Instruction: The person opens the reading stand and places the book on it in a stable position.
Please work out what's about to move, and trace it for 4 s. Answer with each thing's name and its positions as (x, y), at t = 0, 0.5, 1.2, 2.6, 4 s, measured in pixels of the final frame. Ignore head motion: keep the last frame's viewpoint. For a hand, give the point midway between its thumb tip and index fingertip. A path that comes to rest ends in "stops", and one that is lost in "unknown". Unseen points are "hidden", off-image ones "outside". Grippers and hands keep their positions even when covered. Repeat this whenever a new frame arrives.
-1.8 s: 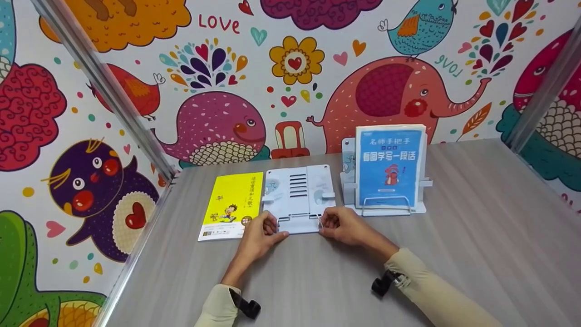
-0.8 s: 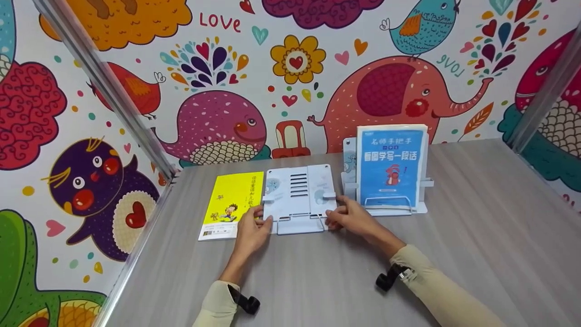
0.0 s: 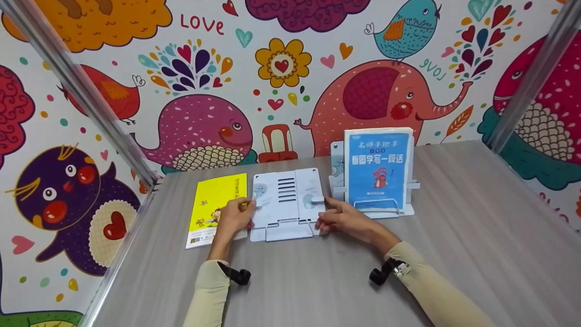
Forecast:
left hand: (254, 206) (247, 198) (242, 197) (243, 202) (252, 200)
right hand: (320, 210) (321, 204) (324, 203) (321, 213) (298, 245)

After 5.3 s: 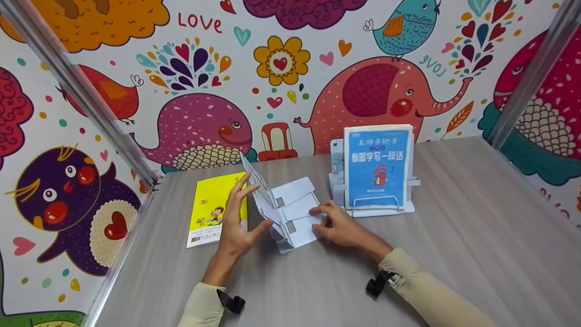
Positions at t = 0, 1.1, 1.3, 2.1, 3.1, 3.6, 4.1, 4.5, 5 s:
white folding reading stand: (281, 206) (281, 205) (281, 206) (292, 202) (290, 202) stops
left hand: (265, 204) (260, 200) (257, 198) (291, 209) (271, 188) (273, 191) (273, 195) (272, 196) (267, 199)
right hand: (310, 226) (304, 227) (301, 231) (301, 229) (284, 241) (270, 245) (268, 243) (272, 243) (280, 242)

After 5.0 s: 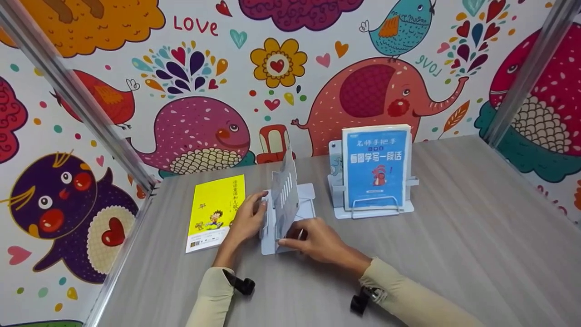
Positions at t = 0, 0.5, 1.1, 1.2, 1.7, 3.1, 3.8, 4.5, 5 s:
white folding reading stand: (286, 203) (288, 200) (285, 194) (284, 193) (284, 193) (284, 185) stops
left hand: (267, 201) (265, 207) (262, 212) (262, 213) (265, 212) (269, 217) (269, 219) (231, 209) (194, 222)
right hand: (280, 244) (294, 238) (308, 229) (306, 235) (286, 245) (309, 224) (309, 225) (297, 228) (259, 252)

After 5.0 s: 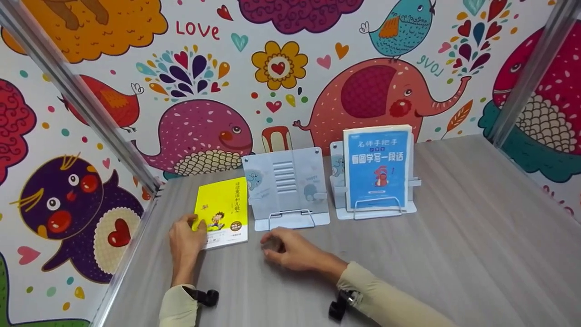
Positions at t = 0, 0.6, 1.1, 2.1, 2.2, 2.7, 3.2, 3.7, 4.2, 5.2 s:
yellow book: (221, 212) (223, 212) (222, 209) (207, 190) (211, 187) (241, 177) (274, 165) (280, 157) (277, 154) (284, 161)
left hand: (198, 223) (200, 225) (195, 222) (176, 212) (180, 210) (213, 201) (250, 196) (253, 182) (252, 177) (258, 184)
right hand: (261, 253) (249, 244) (250, 248) (246, 234) (248, 230) (277, 216) (312, 197) (316, 194) stops

